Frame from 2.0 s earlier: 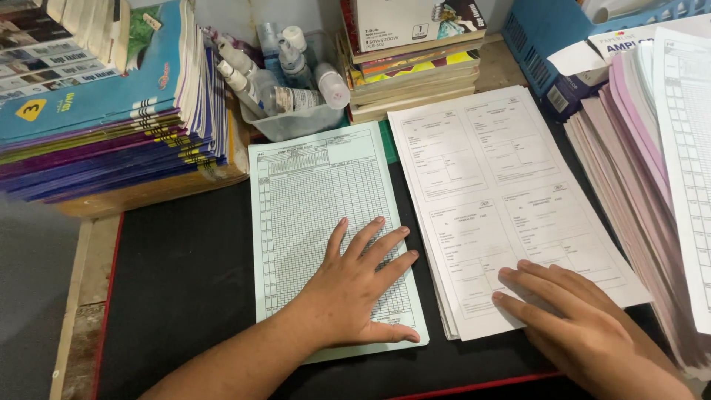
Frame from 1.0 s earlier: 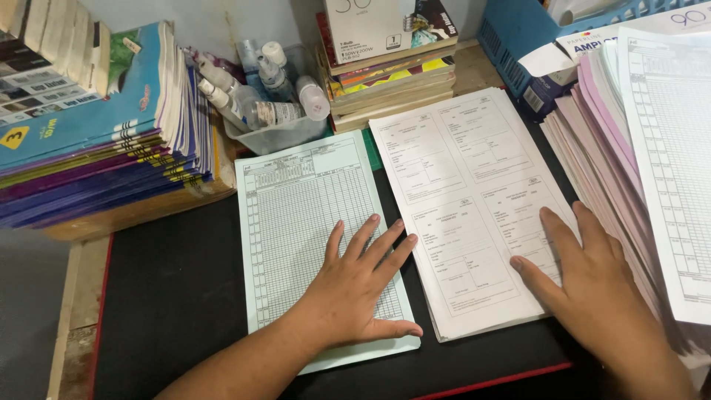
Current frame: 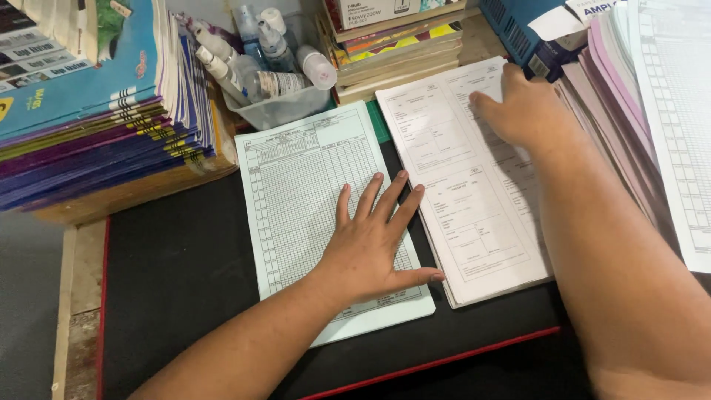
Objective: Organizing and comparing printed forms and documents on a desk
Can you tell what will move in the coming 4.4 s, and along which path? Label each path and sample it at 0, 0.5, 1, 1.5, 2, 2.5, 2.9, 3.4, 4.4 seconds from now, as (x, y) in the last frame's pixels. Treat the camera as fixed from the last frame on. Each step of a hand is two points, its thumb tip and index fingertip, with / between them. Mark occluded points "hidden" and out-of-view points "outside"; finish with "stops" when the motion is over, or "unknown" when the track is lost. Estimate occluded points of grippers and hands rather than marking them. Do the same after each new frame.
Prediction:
white four-panel form: (480, 172) (482, 172) (494, 178) (493, 178) (489, 170) (464, 154) stops
green grid form: (681, 133) (681, 133) (681, 133) (681, 133) (681, 133) (617, 136) (628, 110) (542, 153) (472, 210)
left hand: (443, 280)/(422, 189) (445, 280)/(420, 187) (447, 282)/(421, 187) (444, 282)/(422, 191) (442, 280)/(420, 189) (442, 280)/(423, 193) (442, 275)/(415, 207) (407, 245)/(370, 213) (425, 294)/(431, 296)
right hand: (476, 95)/(512, 68) (507, 141)/(535, 111) (518, 178)/(543, 130) (579, 285)/(537, 241) (606, 264)/(544, 239) (591, 291)/(609, 280) (577, 248)/(681, 172) (619, 247)/(589, 215) (581, 265)/(579, 272)

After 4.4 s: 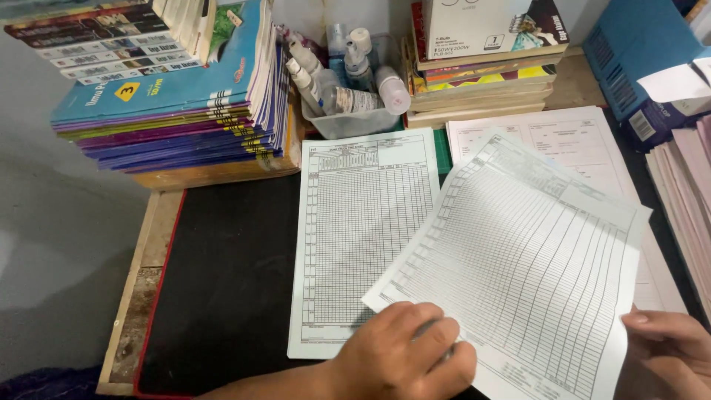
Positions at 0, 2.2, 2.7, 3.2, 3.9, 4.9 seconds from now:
green grid form: (520, 272) (382, 242) (382, 242) (382, 242) (382, 242) hidden
white sheet with boxes and grid: hidden hidden hidden hidden (428, 259) (593, 225)
green grid form: hidden hidden hidden hidden (377, 145) (364, 242)
left hand: (448, 348)/(455, 351) (343, 288)/(373, 242) (342, 279)/(373, 239) (354, 285)/(381, 247) (351, 246)/(346, 222) (294, 222)/(300, 200)

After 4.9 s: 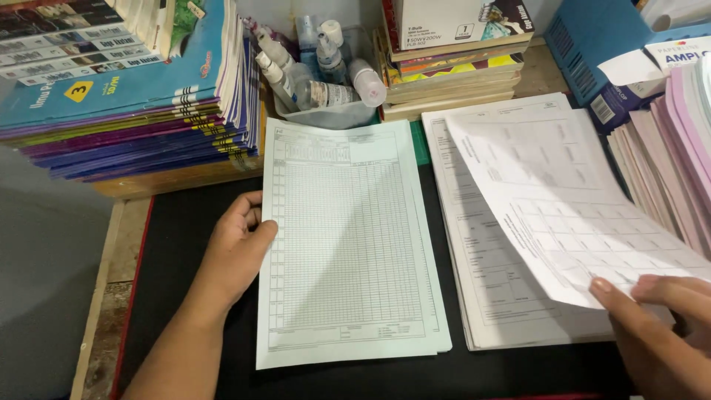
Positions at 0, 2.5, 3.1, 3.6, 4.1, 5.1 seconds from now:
white sheet with boxes and grid: (567, 206) (525, 207) (525, 207) (525, 207) hidden hidden
green grid form: (347, 239) (287, 331) (287, 331) (287, 331) hidden hidden
white sheet with boxes and grid: hidden outside (370, 236) (372, 234) (538, 215) (543, 201)
green grid form: hidden outside (365, 365) (366, 360) (372, 247) (375, 243)
left hand: (273, 223)/(278, 200) (375, 331)/(382, 258) (327, 238)/(334, 222) (306, 221)/(326, 209) (320, 232)/(318, 205) (305, 231)/(269, 182)
right hand: (612, 297)/(588, 287) outside/(708, 371) (402, 373)/(404, 351) (428, 350)/(424, 339) (634, 362)/(630, 304) (620, 290)/(603, 309)

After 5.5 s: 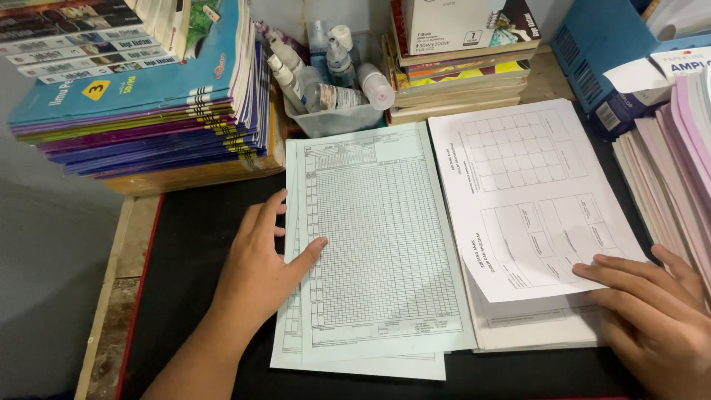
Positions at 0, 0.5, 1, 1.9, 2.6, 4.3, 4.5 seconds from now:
green grid form: (375, 241) (356, 246) stops
left hand: (321, 244)/(285, 191) (306, 259)/(289, 204) (308, 257)/(287, 206) (311, 256)/(287, 210) (307, 258)/(286, 211) (300, 247)/(285, 198) (322, 261)/(314, 222)
right hand: (599, 294)/(591, 305) (615, 287)/(598, 302) (423, 373)/(400, 349) (417, 350)/(425, 285) (408, 360)/(417, 279) unknown

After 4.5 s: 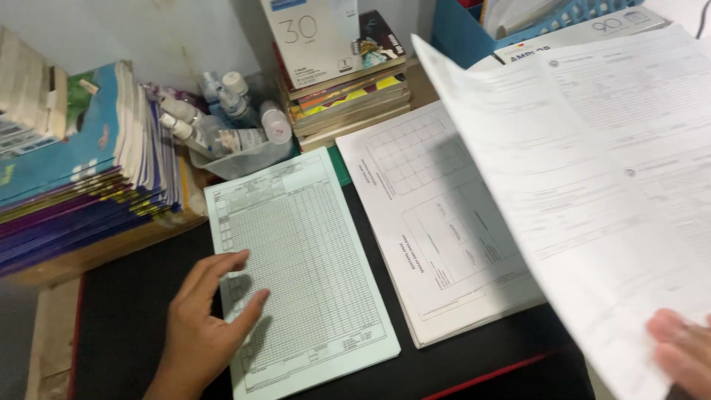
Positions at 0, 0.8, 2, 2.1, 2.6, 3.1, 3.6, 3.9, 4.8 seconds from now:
white two-table form: (589, 211) (345, 268) (362, 270) (397, 255) (455, 208) stops
green grid form: hidden (257, 284) (280, 314) (291, 304) (283, 282) (285, 279) (288, 277) (289, 276) (295, 273)
left hand: (263, 295)/(249, 258) (278, 292)/(275, 266) (261, 286)/(257, 265) (253, 282)/(252, 265) (214, 275)/(216, 263) (214, 273)/(212, 255) (215, 272)/(215, 255) (216, 272)/(215, 255) (219, 272)/(181, 247)
right hand: (659, 389)/(627, 354) (356, 391)/(348, 387) (491, 362)/(459, 310) (514, 327)/(491, 297) (564, 264)/(548, 262) (569, 269)/(552, 261) (569, 267)/(550, 264) (569, 271)/(555, 266) (559, 259)/(538, 257)

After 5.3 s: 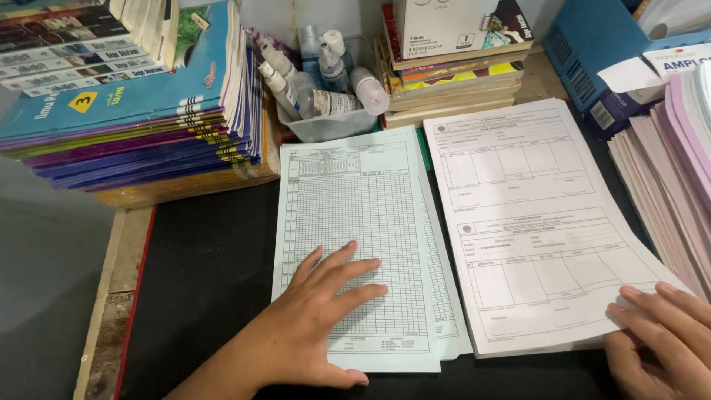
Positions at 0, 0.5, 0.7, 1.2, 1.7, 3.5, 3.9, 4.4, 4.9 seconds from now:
left hand: (363, 387)/(385, 293) (394, 386)/(407, 297) (392, 389)/(410, 303) (335, 282)/(309, 225) (314, 263)/(294, 225) (302, 249)/(284, 213) (303, 244)/(285, 213) (303, 245)/(285, 211) (350, 297)/(355, 255)
right hand: (642, 312)/(618, 310) (624, 382)/(595, 318) (607, 336)/(579, 333) (450, 338)/(456, 287) (430, 312)/(449, 271) unknown

